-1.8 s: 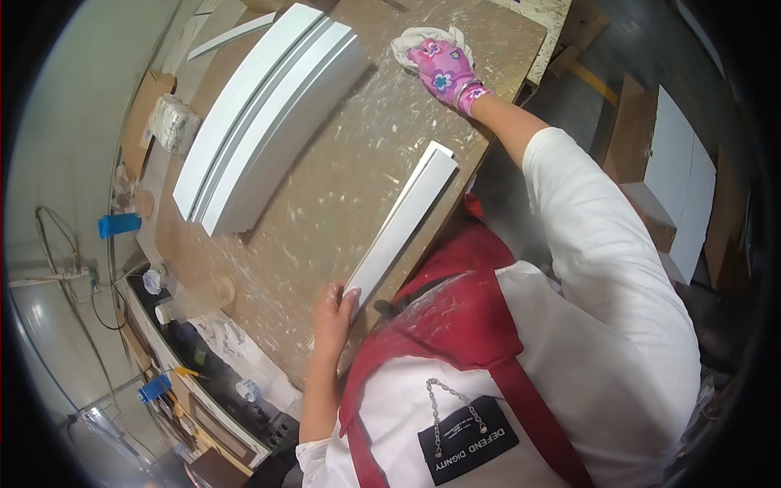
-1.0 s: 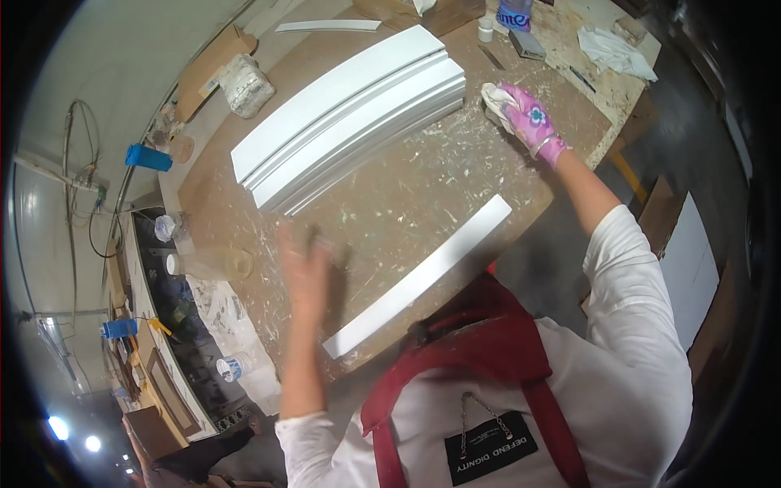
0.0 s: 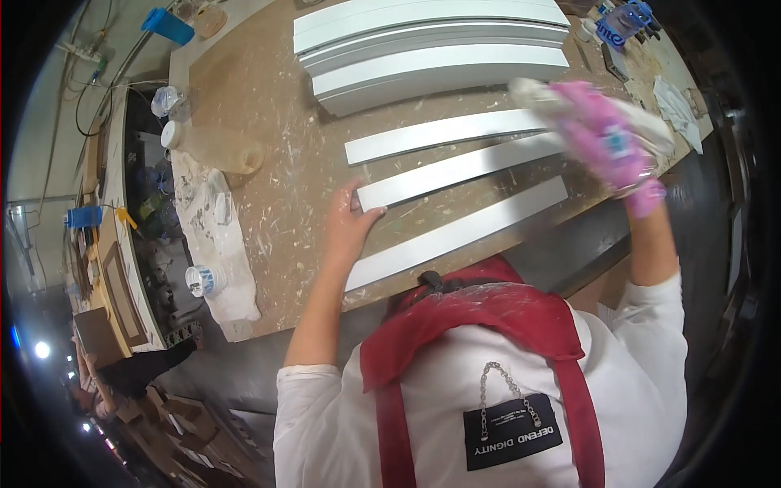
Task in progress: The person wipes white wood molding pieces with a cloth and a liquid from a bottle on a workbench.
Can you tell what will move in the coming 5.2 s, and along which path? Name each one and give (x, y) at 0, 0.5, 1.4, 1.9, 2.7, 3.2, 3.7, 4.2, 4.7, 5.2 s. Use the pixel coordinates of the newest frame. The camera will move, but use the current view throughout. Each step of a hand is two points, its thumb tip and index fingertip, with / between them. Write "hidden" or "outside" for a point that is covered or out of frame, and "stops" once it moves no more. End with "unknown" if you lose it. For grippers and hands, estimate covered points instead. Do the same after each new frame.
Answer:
off-white wiping cloth: (586, 112) (578, 101) (421, 158) (349, 148) (413, 113) (406, 137) (405, 141) (404, 137) (359, 145) (363, 144)
white molding strip: (464, 167) (470, 168) (500, 160) (471, 168) (453, 169) (357, 191) (358, 191) (356, 188) (318, 196) (319, 196)
small white sanding block: (222, 209) (222, 209) (222, 209) (222, 209) (222, 209) (222, 209) (219, 206) (227, 238) (218, 233) (215, 232)
left hand: (379, 212)/(355, 177) (382, 211)/(355, 161) (471, 239)/(452, 197) (468, 231)/(450, 193) (387, 209)/(379, 180) (223, 217)/(210, 207) (232, 209)/(219, 204) (234, 248)/(237, 236) (213, 236)/(221, 228) (209, 236)/(214, 227)
right hand: (558, 126)/(542, 97) (576, 130)/(571, 121) (397, 203)/(383, 195) (364, 149)/(353, 138) (427, 87)/(399, 75) (373, 201)/(357, 170) (376, 201)/(358, 169) (374, 200)/(361, 169) (331, 206)/(323, 184) (330, 207)/(320, 183)

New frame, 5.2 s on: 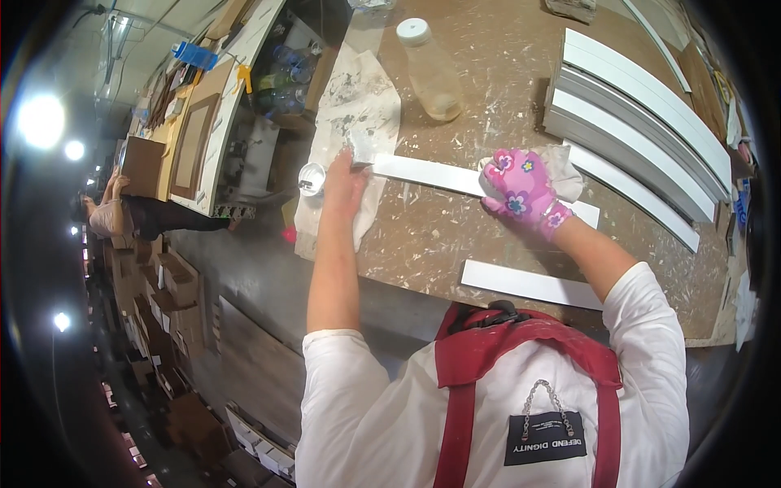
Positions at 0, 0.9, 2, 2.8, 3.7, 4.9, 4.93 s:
small white sanding block: (360, 149) (364, 144) (367, 131) (370, 117) stops
small thin applicator stick: hidden hidden hidden (285, 123) (307, 136) (305, 99) (295, 105)
left hand: (347, 148)/(355, 143) (364, 148)/(355, 142) (371, 140)/(356, 126) (288, 124)/(288, 123) (310, 144)/(306, 144) (309, 108)/(308, 108) (301, 116)/(300, 116)

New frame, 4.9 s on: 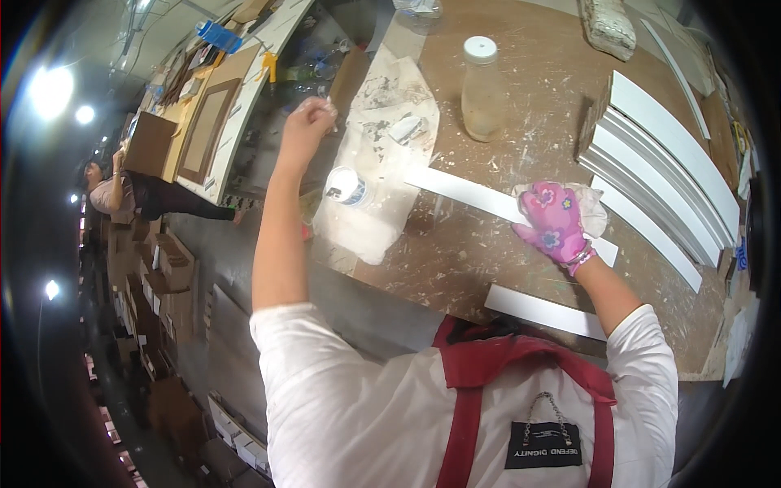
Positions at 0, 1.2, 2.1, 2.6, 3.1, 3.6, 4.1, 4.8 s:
small thin applicator stick: (328, 105) (331, 182) (400, 160) (401, 161) (400, 162) (317, 179) (328, 191) hidden
left hand: (333, 118)/(331, 118) (320, 177)/(317, 178) (396, 152)/(391, 154) (396, 155)/(391, 156) (396, 156)/(391, 159) (312, 171)/(310, 176) (321, 179)/(317, 184) (415, 163)/(410, 163)

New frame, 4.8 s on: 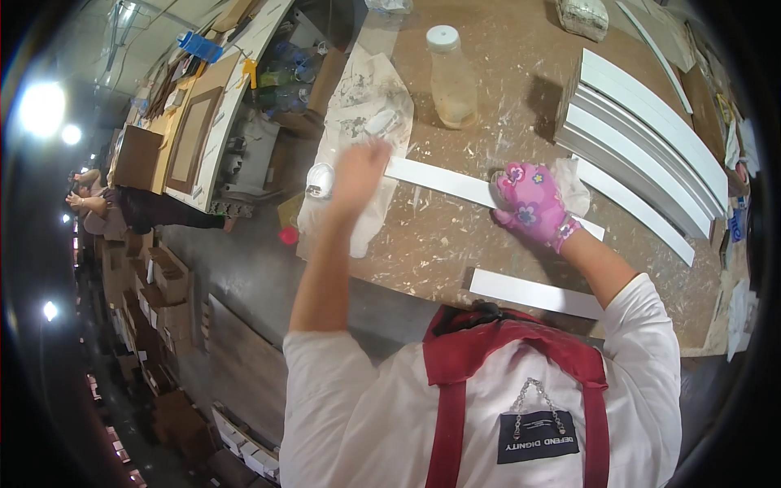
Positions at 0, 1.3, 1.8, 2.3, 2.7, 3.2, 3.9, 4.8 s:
off-white wiping cloth: (566, 185) (438, 153) (452, 161) (674, 274) (701, 285) (692, 291) (693, 308) (682, 262)
white molding strip: (497, 194) (527, 231) (522, 236) (530, 231) (575, 238) (578, 303) (592, 266) (587, 255)
left hand: (393, 155)/(388, 155) (502, 223)/(507, 229) (498, 228)/(501, 229) (478, 204)/(484, 207) (532, 209)/(537, 222) (558, 282)/(558, 293) (541, 282)/(536, 288) (554, 260)/(562, 235)
right hand: (503, 212)/(507, 187) (402, 119)/(400, 115) (426, 156)/(417, 135) (651, 256)/(660, 238) (648, 295)/(660, 264) (654, 305)/(657, 303) (693, 277)/(698, 271) (664, 265)/(667, 254)

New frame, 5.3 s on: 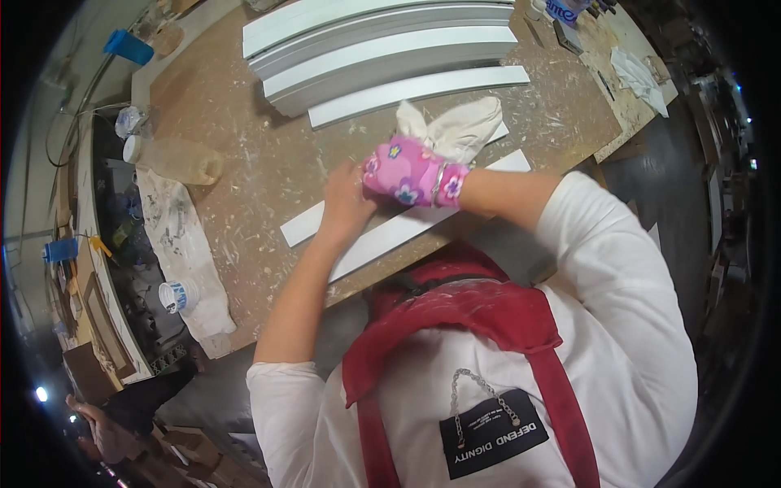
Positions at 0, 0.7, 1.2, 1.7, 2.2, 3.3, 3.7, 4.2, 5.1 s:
off-white wiping cloth: (451, 128) (362, 119) (293, 207) (324, 172) (328, 186) (509, 104) (383, 142) (434, 119) (382, 162)
white molding strip: (390, 177) (394, 178) (394, 178) (394, 178) (394, 178) (394, 178) (404, 158) (387, 170) (391, 166)
clear plastic bottle with white cap: (174, 160) (174, 160) (174, 160) (227, 183) (228, 178) (184, 164) stops
left hand: (384, 197)/(372, 174) (320, 110)/(323, 101) (162, 194)/(148, 195) (233, 199)/(215, 157) (222, 202)/(240, 153) (236, 220)/(212, 204) (308, 222)/(297, 197) (309, 222)/(298, 200) (316, 215)/(286, 179)
right hand: (397, 177)/(386, 172) (360, 91)/(347, 74) (300, 188)/(288, 182) (340, 154)/(319, 136) (352, 181)/(327, 144) (547, 97)/(541, 75) (352, 200)/(346, 190) (406, 164)/(412, 154) (315, 211)/(305, 209)

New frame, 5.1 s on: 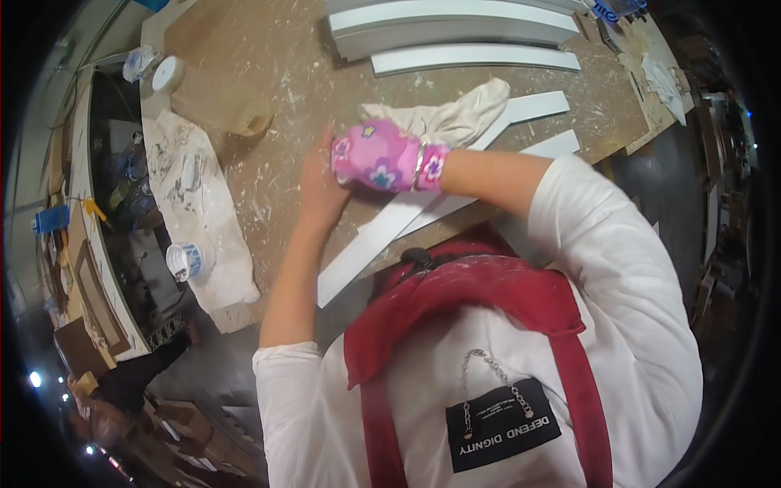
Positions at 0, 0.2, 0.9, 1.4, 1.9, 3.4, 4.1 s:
off-white wiping cloth: (445, 120) (455, 106) (576, 65) (549, 63) (477, 99) (563, 77) (573, 96)
white molding strip: (400, 213) (400, 213) (430, 201) (481, 181) (475, 178) stops
white molding strip: (456, 124) (449, 125) (462, 123) (462, 123) (461, 122) (461, 113) (465, 105)
left hand: (363, 170)/(332, 127) (354, 175)/(328, 134) (329, 299)/(317, 266) (385, 243)/(378, 202) (354, 176)/(341, 150) (371, 169)/(355, 133) (382, 132)/(361, 101)
right hand: (365, 165)/(354, 162) (413, 138)/(398, 135) (584, 20)/(573, 5) (541, 68)/(525, 46) (420, 144)/(409, 136) (557, 93)/(550, 83) (565, 72)/(562, 62)

